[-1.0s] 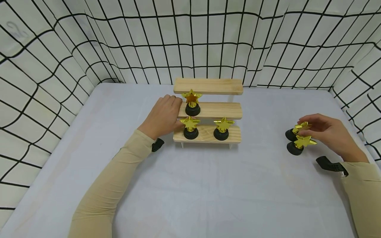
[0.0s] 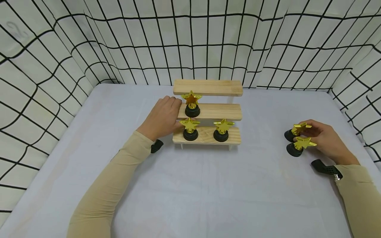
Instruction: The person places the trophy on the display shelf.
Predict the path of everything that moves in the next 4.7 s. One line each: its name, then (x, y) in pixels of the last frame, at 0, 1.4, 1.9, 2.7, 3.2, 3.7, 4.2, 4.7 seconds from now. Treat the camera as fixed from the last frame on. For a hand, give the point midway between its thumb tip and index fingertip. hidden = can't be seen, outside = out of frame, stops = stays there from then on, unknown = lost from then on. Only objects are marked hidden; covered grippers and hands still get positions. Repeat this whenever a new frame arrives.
gold star trophy with black base: (296, 132) (296, 127) (297, 127) (299, 125) (308, 121) (316, 115) (323, 107) (323, 103)
right hand: (288, 134) (286, 129) (286, 129) (289, 128) (298, 124) (305, 117) (311, 111) (309, 104)

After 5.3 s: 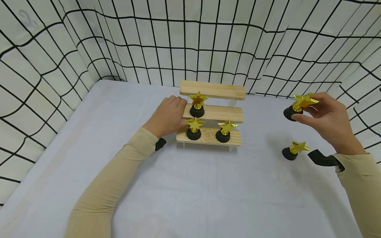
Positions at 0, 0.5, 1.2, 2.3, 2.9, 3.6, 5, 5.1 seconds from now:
gold star trophy with black base: (299, 107) (286, 103) (270, 98) (243, 103) (237, 107) (233, 107) stops
right hand: (288, 109) (276, 105) (259, 100) (234, 105) (228, 108) (226, 110) (250, 109) (255, 110)

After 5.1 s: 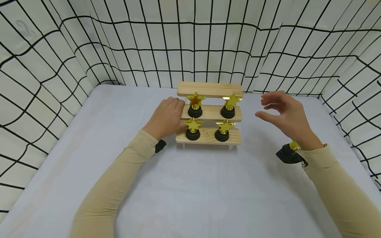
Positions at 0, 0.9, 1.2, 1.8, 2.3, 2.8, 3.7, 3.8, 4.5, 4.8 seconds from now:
gold star trophy with black base: (292, 147) (292, 147) (292, 147) (297, 146) (296, 145) (293, 145) (286, 140) (285, 138) (281, 122) (277, 113)
right hand: (251, 108) (283, 124) (289, 133) (286, 144) (285, 147) (282, 147) (277, 144) (277, 143) (273, 127) (270, 118)

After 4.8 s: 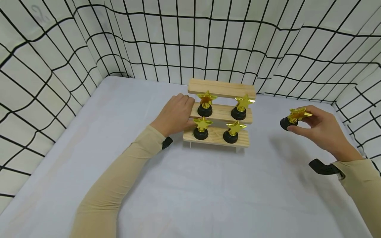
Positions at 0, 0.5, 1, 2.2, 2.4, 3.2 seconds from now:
gold star trophy with black base: (293, 118) (286, 105) (280, 90) (246, 77) (241, 76) (231, 79)
right hand: (282, 122) (275, 109) (268, 96) (236, 81) (232, 82) (222, 84)

